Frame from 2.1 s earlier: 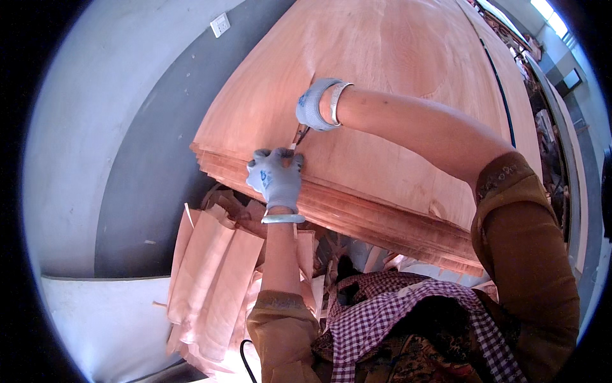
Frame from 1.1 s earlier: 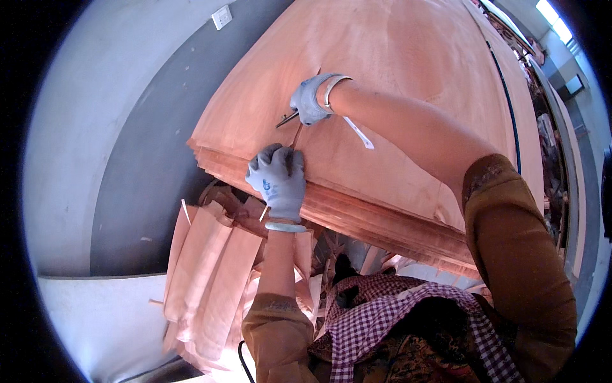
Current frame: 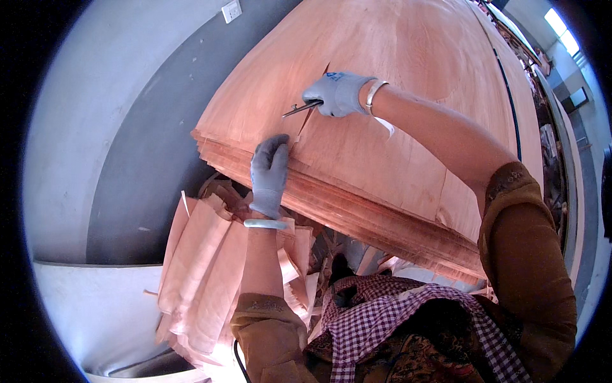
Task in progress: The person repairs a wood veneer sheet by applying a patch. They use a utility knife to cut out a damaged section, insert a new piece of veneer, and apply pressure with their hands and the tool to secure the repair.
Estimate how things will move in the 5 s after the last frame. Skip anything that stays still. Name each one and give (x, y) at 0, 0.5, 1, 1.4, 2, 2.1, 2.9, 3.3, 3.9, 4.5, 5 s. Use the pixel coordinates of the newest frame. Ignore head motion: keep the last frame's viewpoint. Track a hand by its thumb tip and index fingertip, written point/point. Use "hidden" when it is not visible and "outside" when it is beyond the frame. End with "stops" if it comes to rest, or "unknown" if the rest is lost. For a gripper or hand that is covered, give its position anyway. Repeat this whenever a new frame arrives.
black utility knife: (304, 107) (306, 105) (307, 106) (310, 108) (324, 109) (330, 119) (288, 122) (285, 146) (290, 142) (496, 251) (515, 354)
long blue pole with black handle: (509, 90) (509, 90) (509, 90) (509, 90) (509, 90) (509, 90) (509, 90) (509, 90) (509, 90) (509, 90) (534, 182)
white tape strip: (384, 124) (389, 126) (395, 132) (396, 138) (387, 159) (388, 165) hidden hidden hidden (487, 267) (512, 351)
left hand: (285, 147)/(289, 141) (288, 136)/(289, 139) (298, 137)/(296, 134) (299, 129)/(299, 131) (296, 150)/(290, 131) (287, 151)/(280, 136) (292, 154)/(286, 148) (296, 159)/(291, 152) (296, 158)/(292, 153) (308, 116)/(309, 108) (504, 215)/(500, 204)
right hand: (326, 105)/(322, 105) (328, 105)/(323, 105) (326, 103)/(324, 105) (324, 106)/(320, 106) (334, 128)/(343, 131) (342, 132)/(351, 138) (301, 131)/(304, 127) (300, 142)/(300, 138) (302, 142)/(303, 138) (491, 266)/(485, 258) (510, 356)/(514, 348)

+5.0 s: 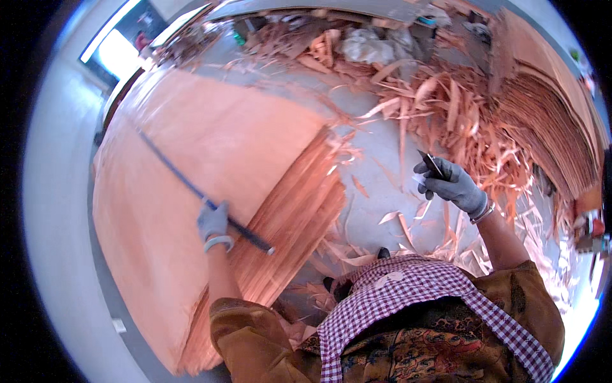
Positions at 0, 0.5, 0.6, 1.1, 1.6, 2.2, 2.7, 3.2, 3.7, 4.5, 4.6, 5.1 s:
black utility knife: (432, 167) (446, 133) (434, 113) (396, 81) (387, 55) (326, 30) (284, 9) outside (279, 31) (253, 6) (252, 9) (243, 18)
long blue pole with black handle: (180, 176) (185, 139) (192, 134) (209, 143) (221, 82) (223, 63) (265, 27) (278, 10) (262, 14) (260, 26) (257, 25) (243, 38)
white tape strip: (419, 179) (411, 130) (409, 122) (402, 95) (363, 61) (327, 36) (296, 16) outside hidden hidden hidden hidden
left hand: (220, 204)/(212, 207) (207, 157)/(212, 158) (222, 152)/(226, 152) (219, 212)/(225, 215) (274, 111)/(268, 118) (278, 87)/(279, 88) (288, 58)/(287, 62) (274, 44)/(274, 48) (253, 46)/(252, 51) (249, 50)/(244, 53) (245, 50)/(238, 52) (265, 58)/(267, 62)
right hand: (427, 184)/(418, 171) (446, 145)/(442, 144) (434, 124)/(430, 124) (400, 87)/(395, 90) (391, 59)/(387, 62) (329, 32)/(325, 37) (287, 13)/(283, 14) outside (283, 31)/(281, 33) (254, 4)/(253, 3) (253, 6)/(252, 5) (244, 16)/(244, 17)

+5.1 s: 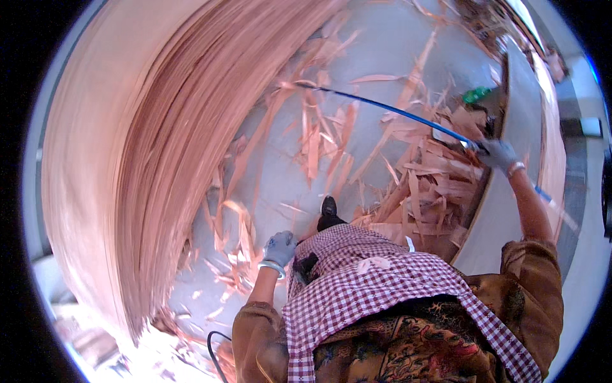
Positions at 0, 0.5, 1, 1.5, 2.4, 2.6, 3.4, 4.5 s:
black utility knife: (476, 147) (409, 102) (412, 122) (349, 145) (290, 245) (361, 147) (373, 73) (288, 270)
long blue pole with black handle: (435, 125) (410, 95) (417, 114) (365, 119) (341, 212) (412, 145) (417, 81) (320, 237)
left hand: (294, 240)/(290, 239) (280, 270)/(279, 272) (276, 277)/(276, 281) (275, 289)/(276, 290) (266, 307)/(267, 306) (263, 296)/(265, 294) (287, 280)/(288, 280) (281, 312)/(283, 308)
right hand: (479, 154)/(480, 149) (417, 112)/(417, 105) (418, 125)/(418, 121) (356, 140)/(349, 132) (298, 250)/(296, 248) (363, 152)/(358, 146) (383, 70)/(378, 67) (296, 264)/(289, 265)

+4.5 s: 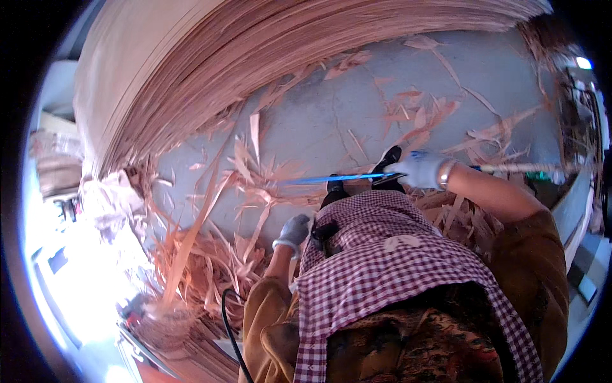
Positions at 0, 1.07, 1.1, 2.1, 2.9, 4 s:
black utility knife: (387, 178) hidden hidden (526, 285) (463, 335) (516, 287)
long blue pole with black handle: (411, 173) (398, 182) (406, 183) (546, 210) (538, 251) (521, 269)
left hand: (306, 223)/(308, 220) (276, 244)/(261, 240) (278, 243)/(261, 236) (501, 138)/(487, 124) (513, 163)/(506, 153) (550, 124)/(556, 128)
right hand: (404, 178)/(390, 175) (338, 225)/(328, 223) (345, 225)/(334, 222) (528, 283)/(525, 282) (461, 325)/(457, 323) (518, 281)/(521, 278)

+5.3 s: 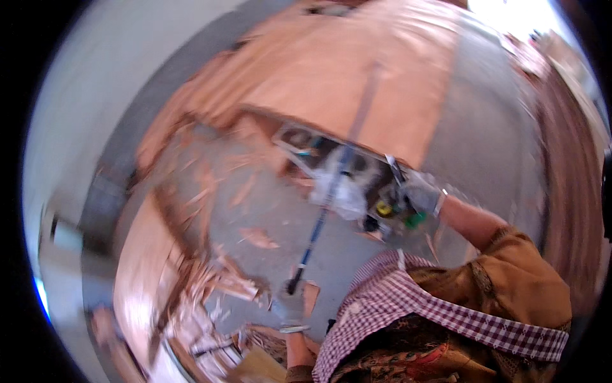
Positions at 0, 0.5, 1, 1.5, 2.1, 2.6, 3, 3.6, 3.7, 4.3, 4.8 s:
black utility knife: (397, 174) (446, 185) (457, 211) (379, 130) (444, 203) (501, 172) (526, 233) (505, 313) (519, 295) (493, 330) (495, 317)
long blue pole with black handle: (338, 174) (374, 135) (402, 100) (381, 201) (403, 230) (479, 208) (516, 255) (486, 335) (503, 317) (517, 284) (532, 242)
large thin veneer sheet: (359, 62) (359, 62) (359, 62) (442, 92) (432, 99) (447, 92) (459, 99) (471, 147) (480, 143) (498, 146) (508, 147)
left hand: (304, 281)/(300, 283) (315, 234)/(312, 240) (327, 210)/(329, 215) (354, 249)/(356, 248) (386, 255)/(393, 257) (367, 239)/(384, 240) (287, 194)/(310, 189) (319, 220)/(322, 213) (344, 199)/(346, 196) (374, 175)/(376, 177) (414, 160)/(417, 161)
right hand: (399, 196)/(394, 194) (436, 193)/(435, 196) (456, 218)/(459, 220) (379, 147)/(380, 139) (427, 202)/(423, 200) (489, 181)/(475, 189) (518, 237)/(515, 241) (498, 311)/(497, 309) (514, 296)/(513, 296) (488, 327)/(487, 326) (489, 315)/(490, 316)

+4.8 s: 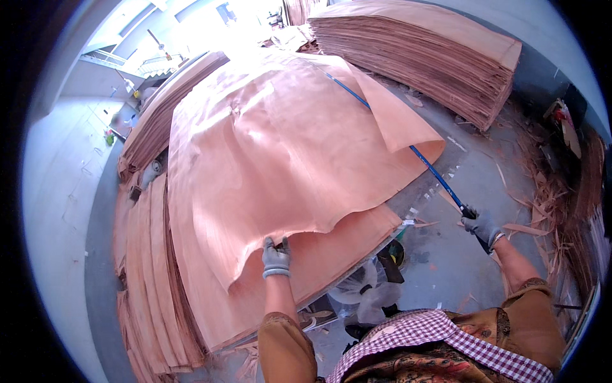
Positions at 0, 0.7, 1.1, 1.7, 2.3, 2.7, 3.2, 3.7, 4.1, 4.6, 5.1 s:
black utility knife: (469, 214) (429, 219) (408, 201) (410, 199) (405, 199) (431, 221) (402, 176) (407, 193) (365, 209) (276, 296) (263, 289)
long blue pole with black handle: (406, 142) (341, 150) (323, 138) (324, 138) (327, 142) (340, 146) (335, 123) (353, 145) (315, 161) (261, 158) (261, 158)
large thin veneer sheet: (292, 139) (320, 151) (311, 141) (316, 144) (319, 148) (325, 155) (314, 145) (328, 168) (246, 186) stops
left hand: (265, 240)/(267, 238) (314, 275)/(321, 269) (300, 252)/(303, 246) (293, 280)/(302, 274) (292, 284)/(295, 282) (318, 307)/(315, 299) (303, 259)/(304, 258) (324, 278)/(335, 286) (361, 336)/(366, 329) outside outside
right hand: (462, 222)/(464, 220) (427, 232)/(428, 231) (407, 217)/(405, 216) (405, 212)/(396, 208) (402, 214)/(394, 211) (424, 228)/(421, 219) (401, 184)/(400, 175) (401, 202)/(405, 204) (364, 220)/(368, 221) (277, 299)/(274, 293) (265, 298)/(274, 293)

